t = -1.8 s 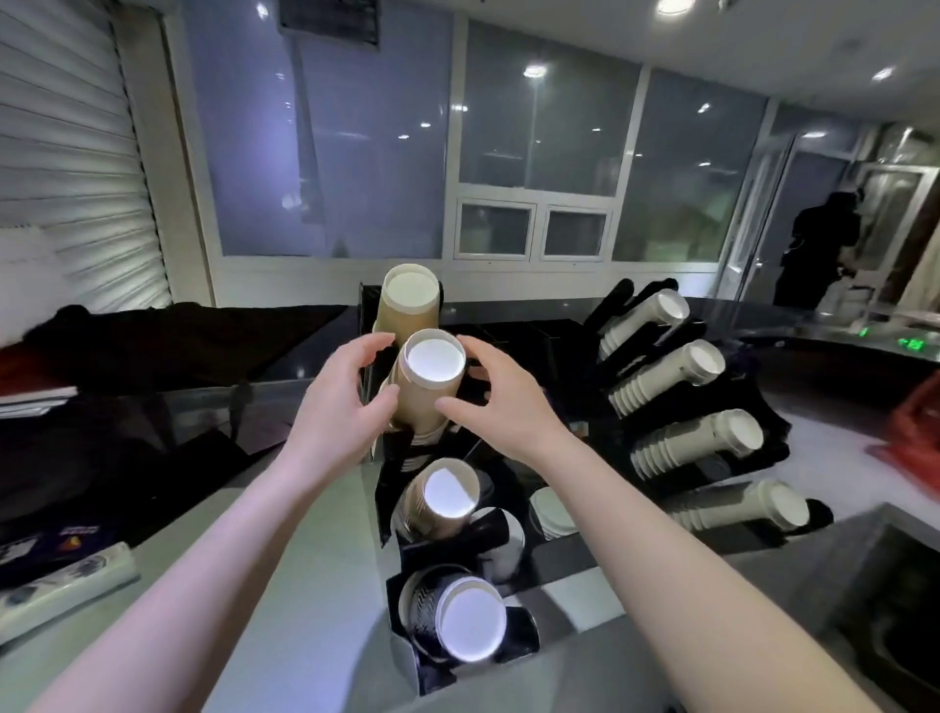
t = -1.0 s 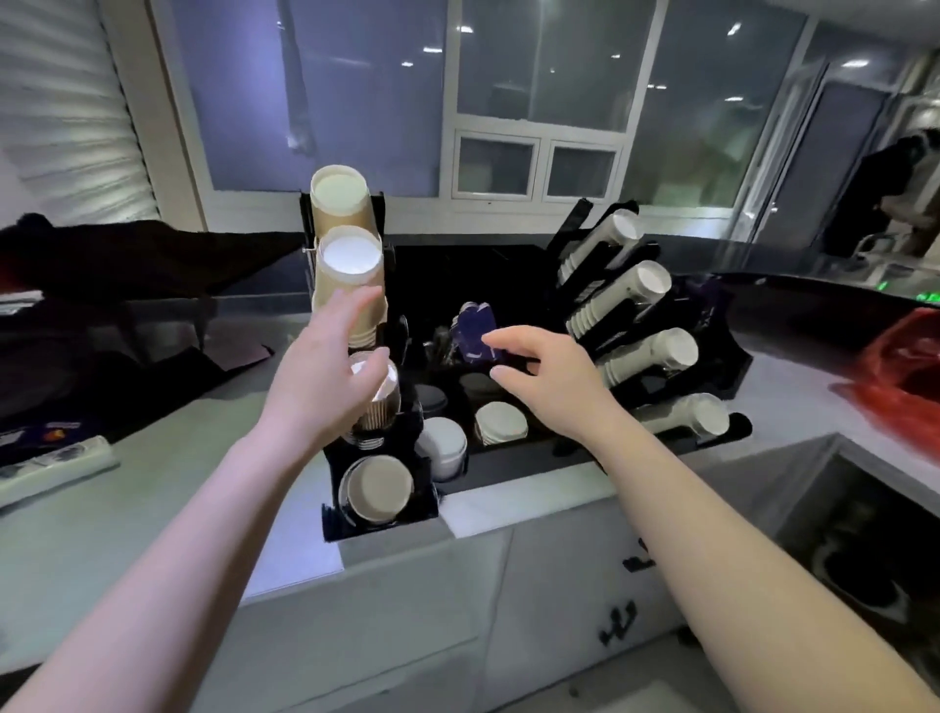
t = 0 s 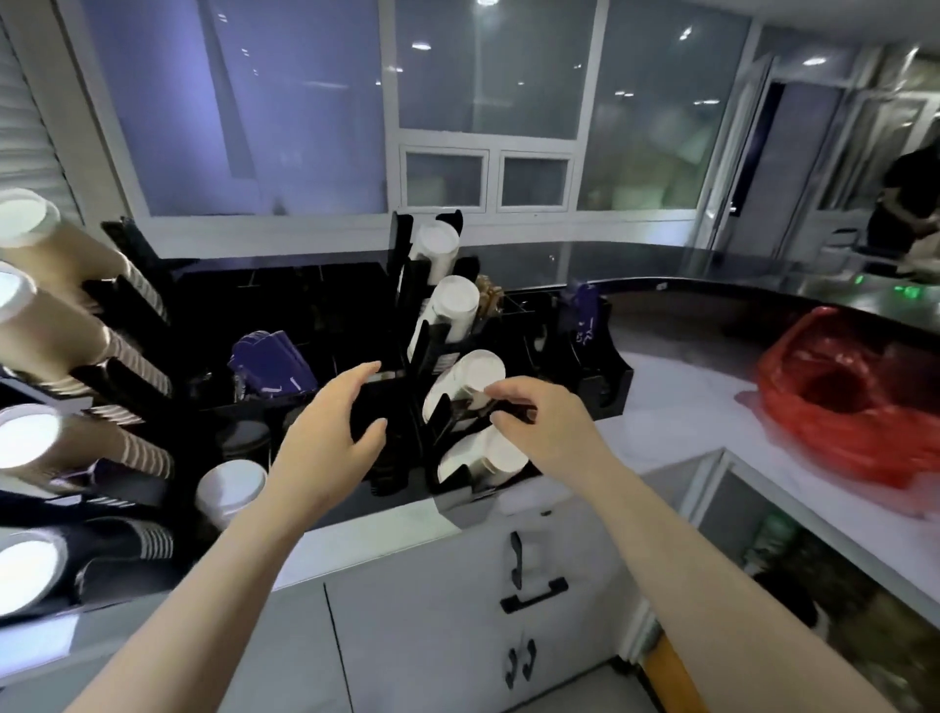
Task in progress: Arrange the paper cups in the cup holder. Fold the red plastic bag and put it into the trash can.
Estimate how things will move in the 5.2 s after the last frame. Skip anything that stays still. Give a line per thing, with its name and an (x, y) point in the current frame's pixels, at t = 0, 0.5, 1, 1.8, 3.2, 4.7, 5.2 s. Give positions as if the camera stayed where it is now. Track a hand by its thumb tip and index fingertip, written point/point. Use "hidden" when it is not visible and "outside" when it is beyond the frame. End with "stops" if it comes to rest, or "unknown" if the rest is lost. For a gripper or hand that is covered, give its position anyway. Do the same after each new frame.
red plastic bag: (849, 400) (849, 400) (849, 400) (820, 405) outside (899, 457) (884, 466)
left hand: (381, 417)/(376, 357) (562, 368)/(570, 317) (775, 398)/(767, 360) (799, 414)/(777, 371) (835, 350)/(850, 356) (764, 407)/(764, 401) (835, 447)/(853, 427)
right hand: (493, 415)/(479, 391) (624, 392)/(617, 369) (890, 465)/(882, 448) (864, 434)/(871, 432) outside outside outside

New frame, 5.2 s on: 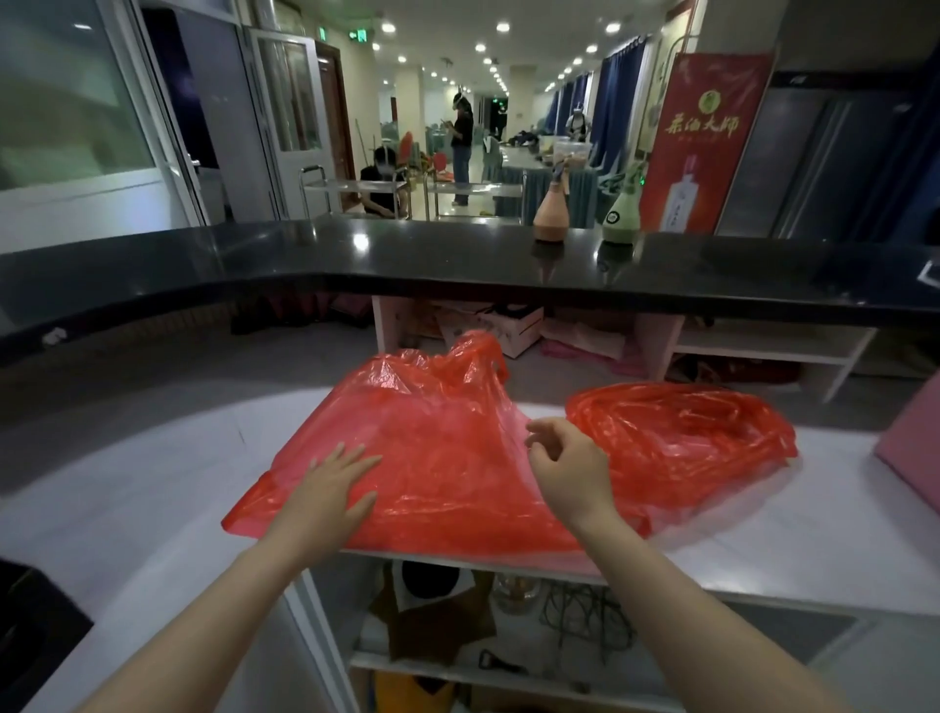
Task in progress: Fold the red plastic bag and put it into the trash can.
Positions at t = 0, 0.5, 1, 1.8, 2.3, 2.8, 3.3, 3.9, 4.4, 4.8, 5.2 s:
red plastic bag: (426, 456) (419, 436) (432, 404) (427, 404) (386, 389) (383, 391) (393, 419) (408, 439) (407, 436) (387, 457) (385, 453)
left hand: (378, 484)/(381, 442) (340, 354)/(358, 334) (380, 390)/(381, 380) (349, 374)/(354, 380) (282, 354)/(288, 357) (278, 357)/(279, 363) (358, 388)/(352, 364) (376, 403)/(361, 381) (372, 379)/(358, 357) (346, 440)/(331, 416) (343, 451)/(322, 415)
right hand: (536, 445)/(524, 428) (507, 353)/(517, 325) (488, 351)/(488, 356) (558, 368)/(552, 356) (566, 351)/(562, 340) (568, 357)/(563, 350) (474, 364)/(481, 342) (471, 403)/(496, 389) (478, 396)/(500, 370) (402, 464)/(424, 436) (408, 466)/(427, 427)

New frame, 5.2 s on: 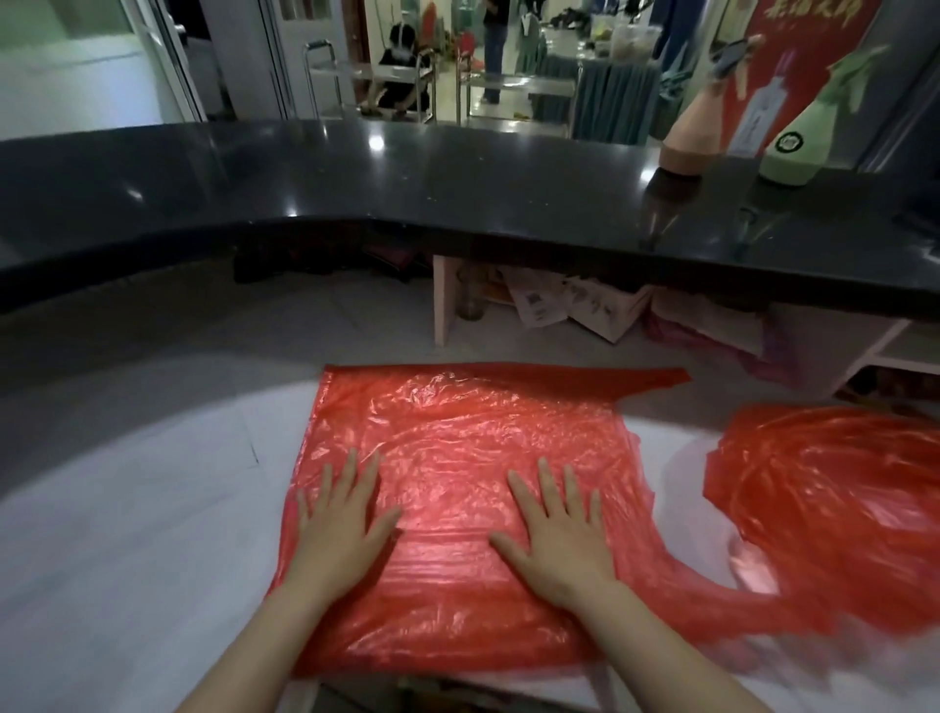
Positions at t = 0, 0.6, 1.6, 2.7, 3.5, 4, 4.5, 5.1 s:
red plastic bag: (463, 515) (478, 523) (526, 583) (530, 573) (483, 562) (493, 555) (492, 544) (483, 524)
left hand: (399, 500)/(366, 443) (386, 618)/(355, 535) outside/(337, 687) (248, 547)/(269, 557) (288, 621)/(293, 642) (308, 579)/(294, 532) (310, 573)/(271, 528) (411, 550)/(389, 479)
right hand: (493, 530)/(516, 464) (557, 662)/(563, 568) (671, 706)/(651, 692) (694, 630)/(698, 582) (660, 545)/(655, 534) (662, 532)/(664, 535) (648, 542)/(673, 495) (622, 561)/(605, 520)

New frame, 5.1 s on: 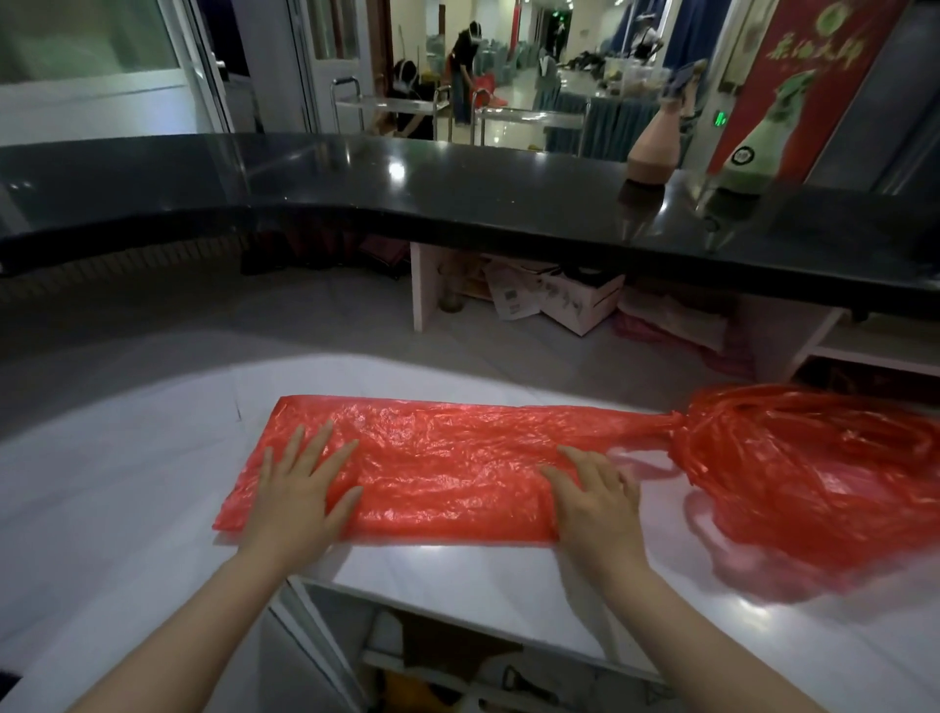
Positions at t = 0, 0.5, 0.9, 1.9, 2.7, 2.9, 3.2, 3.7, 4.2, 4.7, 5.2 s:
red plastic bag: (433, 470) (445, 457) (461, 452) (449, 428) (574, 505) (594, 523) (603, 515) (611, 502) (608, 508) (612, 508) (609, 496)
left hand: (363, 482)/(353, 428) (366, 448)/(346, 392) (370, 442)/(348, 388) (378, 445)/(332, 412) (434, 583)/(463, 561) (438, 631)/(482, 589) (466, 654)/(503, 612) (520, 560)/(513, 567) (520, 551)/(512, 555) (563, 660)/(571, 566) (516, 593)/(538, 570)
right hand: (562, 515)/(547, 476) (505, 474)/(530, 421) (410, 459)/(419, 411) (461, 488)/(466, 447) outside/(577, 597) (606, 694)/(601, 624) (639, 675)/(606, 611) (674, 617)/(679, 654) (662, 611)/(681, 654) (648, 665)/(675, 583) (694, 642)/(680, 635)

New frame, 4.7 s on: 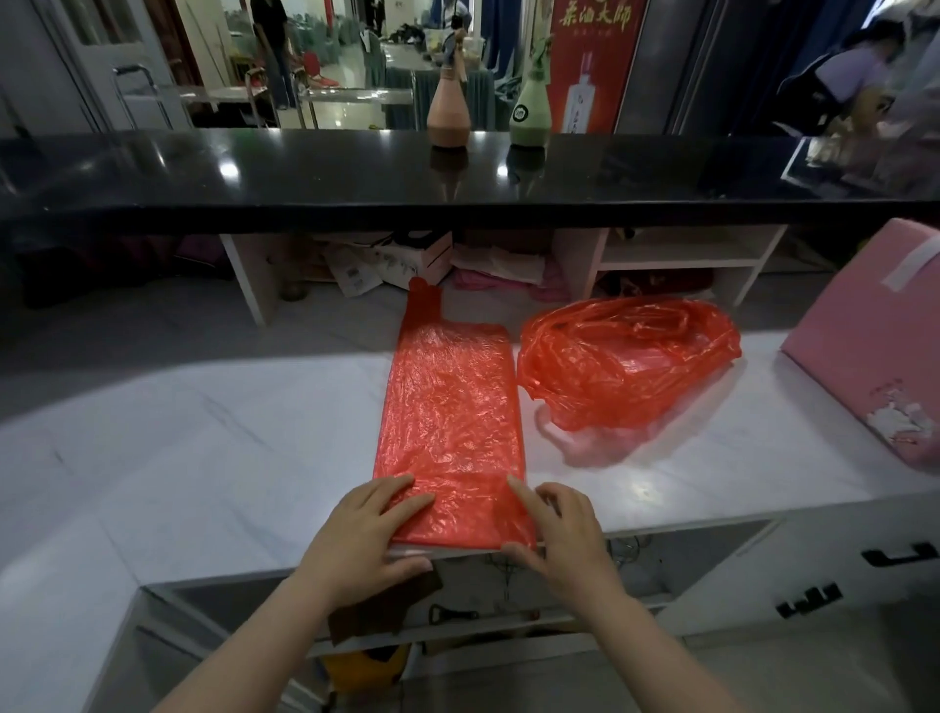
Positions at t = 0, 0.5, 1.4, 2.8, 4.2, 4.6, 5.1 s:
red plastic bag: (452, 429) (451, 421) (444, 430) (437, 447) (437, 443) (437, 459) (436, 457)
left hand: (430, 561)/(431, 487) (389, 526)/(400, 499) (371, 482)/(378, 500) (395, 555)/(392, 496) (376, 513)/(388, 479) (394, 578)/(393, 510) (381, 523)/(371, 553)
right hand: (502, 540)/(511, 471) (535, 511)/(527, 511) (519, 485)/(521, 513) (484, 548)/(478, 485) (504, 496)/(497, 473) (519, 550)/(509, 489) (511, 501)/(518, 511)

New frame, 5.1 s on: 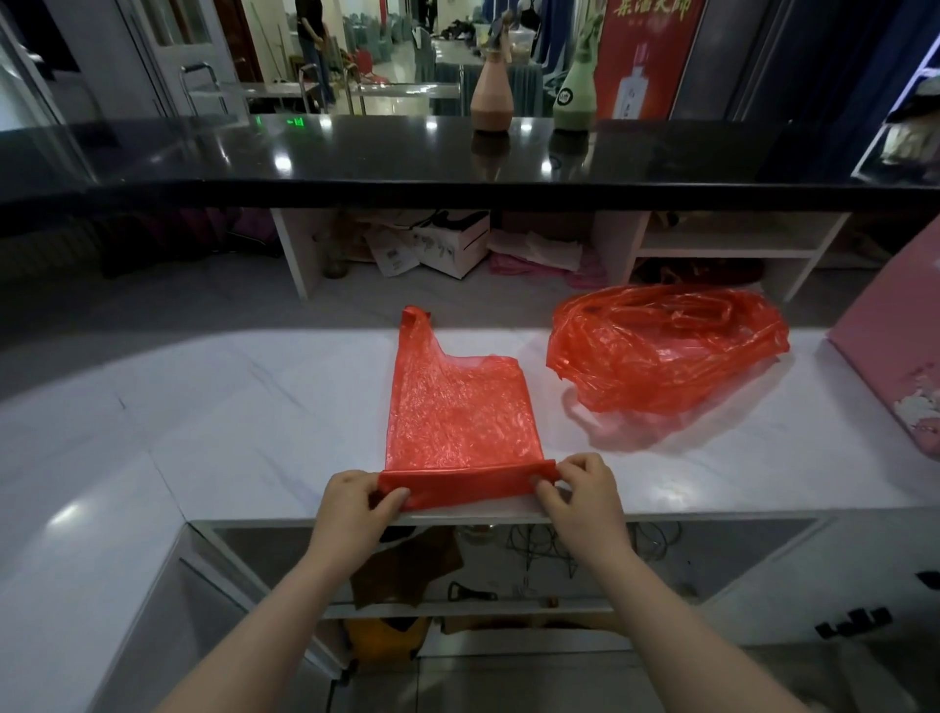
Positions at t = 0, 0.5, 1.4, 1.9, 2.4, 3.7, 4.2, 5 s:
red plastic bag: (461, 426) (469, 433) (482, 432) (483, 444) (487, 442) (485, 463) (472, 464) (462, 462)
left hand: (405, 484)/(394, 511) (417, 477)/(395, 494) (419, 470)/(411, 451) (424, 464)/(422, 441) (421, 477)/(431, 461) (422, 482)/(426, 461) (430, 506)/(420, 465) (409, 465)/(402, 438)
right hand: (533, 475)/(539, 485) (541, 476)/(543, 432) (539, 474)/(545, 482) (543, 469)/(545, 460) (532, 489)/(539, 465) (569, 484)/(546, 474) (557, 495)/(546, 485) (528, 495)/(531, 462)

